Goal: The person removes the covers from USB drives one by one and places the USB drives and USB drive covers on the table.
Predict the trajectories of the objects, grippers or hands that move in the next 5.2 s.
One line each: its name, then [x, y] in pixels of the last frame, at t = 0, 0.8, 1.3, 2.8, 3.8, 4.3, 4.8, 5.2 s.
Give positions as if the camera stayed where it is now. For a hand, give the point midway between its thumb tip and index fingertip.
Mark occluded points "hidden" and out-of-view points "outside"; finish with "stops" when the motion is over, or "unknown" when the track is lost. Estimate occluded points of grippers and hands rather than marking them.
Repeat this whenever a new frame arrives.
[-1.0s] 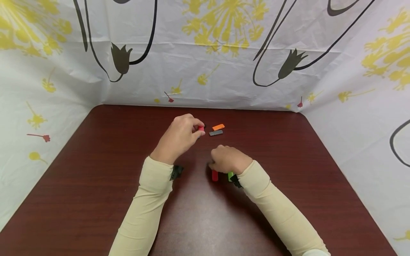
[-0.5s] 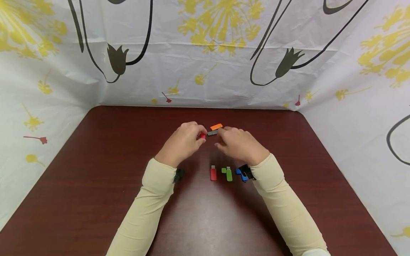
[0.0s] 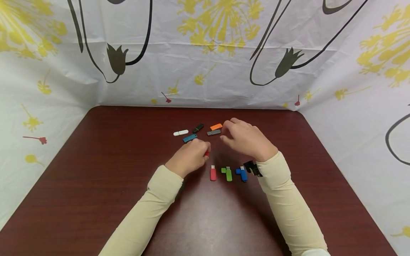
red USB drive cover: [207, 154] hidden hidden [207, 168] stops
gray USB drive: [216, 132] [216, 132] [216, 132] [214, 132] [217, 144] [218, 140] [213, 131] [206, 128]
gray USB drive cover: [209, 134] [209, 134] [209, 134] [208, 134] [213, 147] [213, 140] [206, 131] [198, 127]
left hand: [212, 157] [212, 168] [210, 168] [188, 115] unknown
right hand: [227, 137] [233, 134] [235, 132] [215, 130] [222, 143] [222, 140] [216, 133] [211, 130]

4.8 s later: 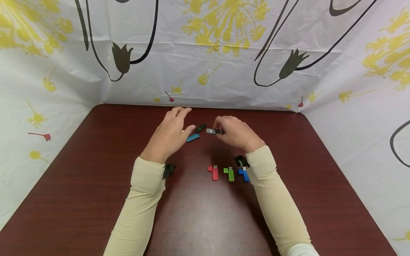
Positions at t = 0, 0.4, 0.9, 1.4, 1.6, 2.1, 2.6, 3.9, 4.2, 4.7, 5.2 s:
gray USB drive: [217, 132] [210, 128] [210, 128] [210, 128] [211, 129] [211, 129] [211, 128] [211, 129] [234, 121] [214, 139] hidden
gray USB drive cover: [209, 131] [202, 128] [201, 128] [201, 128] [201, 129] [202, 129] [202, 128] [203, 130] [178, 122] [185, 123] [186, 123]
left hand: [197, 118] [206, 128] [207, 129] [208, 131] [207, 130] [208, 130] [208, 130] [207, 131] [186, 123] [192, 124] [193, 125]
right hand: [220, 133] [214, 130] [212, 130] [213, 130] [213, 130] [214, 131] [214, 131] [215, 132] [234, 124] [218, 141] [205, 167]

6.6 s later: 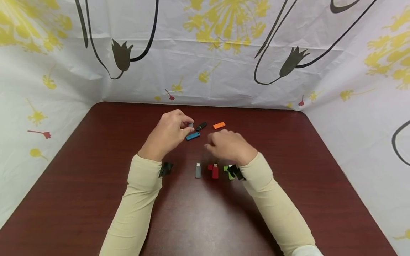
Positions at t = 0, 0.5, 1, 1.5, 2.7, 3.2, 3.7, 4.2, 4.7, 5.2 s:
gray USB drive cover: [191, 125] [193, 146] hidden hidden [193, 165] stops
orange USB drive: [220, 125] [220, 125] [220, 125] [220, 125] [220, 125] [220, 125] [220, 125] [218, 125] [219, 126] [223, 135]
orange USB drive cover: [215, 127] [215, 127] [215, 127] [215, 127] [215, 127] [215, 127] [215, 127] [215, 126] [215, 127] [219, 135]
left hand: [198, 127] [199, 149] [198, 165] [199, 168] [193, 116] [200, 112] stops
right hand: [212, 150] [237, 130] [243, 127] [245, 126] [239, 106] [227, 97] [221, 115] [221, 125] [222, 128] [226, 135]

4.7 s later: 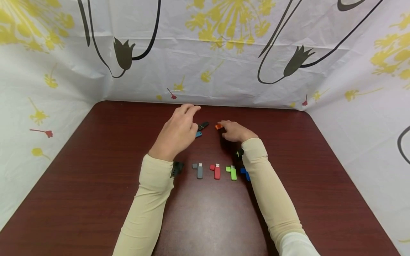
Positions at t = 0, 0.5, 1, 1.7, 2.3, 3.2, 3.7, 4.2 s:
orange USB drive: [221, 127] [225, 135] [224, 127] [213, 122] [214, 120] [238, 123] [243, 142] hidden
orange USB drive cover: [217, 127] [221, 135] [220, 125] [203, 122] [204, 121] [194, 116] [200, 120] [202, 120]
left hand: [201, 114] [200, 114] [201, 114] [210, 123] [211, 122] [202, 118] [208, 123] [209, 123]
right hand: [224, 128] [228, 135] [226, 128] [212, 123] [214, 123] [243, 126] [252, 147] [249, 159]

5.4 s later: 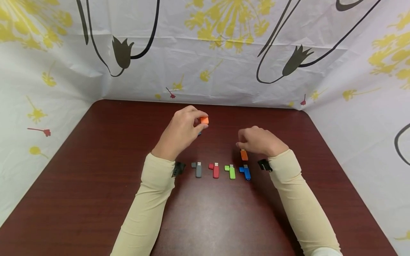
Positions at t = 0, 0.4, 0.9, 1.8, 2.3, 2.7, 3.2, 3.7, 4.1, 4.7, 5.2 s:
orange USB drive cover: [204, 121] [206, 122] [222, 126] hidden hidden hidden [239, 152] stops
left hand: [211, 124] [212, 123] [228, 128] [243, 149] [244, 151] [243, 151] [238, 133] [216, 109] [191, 104] [190, 101] unknown
right hand: [243, 146] [237, 125] [238, 113] [246, 111] [247, 112] [248, 112] [247, 111] [241, 111] [231, 112] [205, 113] [196, 133]

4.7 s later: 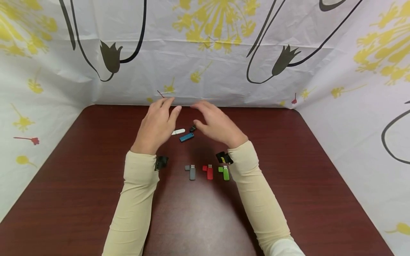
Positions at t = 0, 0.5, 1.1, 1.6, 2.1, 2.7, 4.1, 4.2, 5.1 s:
teal USB drive: [189, 137] [187, 137] [190, 142] [194, 149] [199, 134] [205, 122] [220, 115] [222, 115] [221, 137]
teal USB drive cover: [182, 139] [181, 139] [185, 144] [189, 150] [193, 134] [196, 121] [189, 117] stops
right hand: [196, 114] [188, 135] [191, 143] [200, 149] [205, 136] [208, 123] [221, 118] [224, 118] [228, 143]

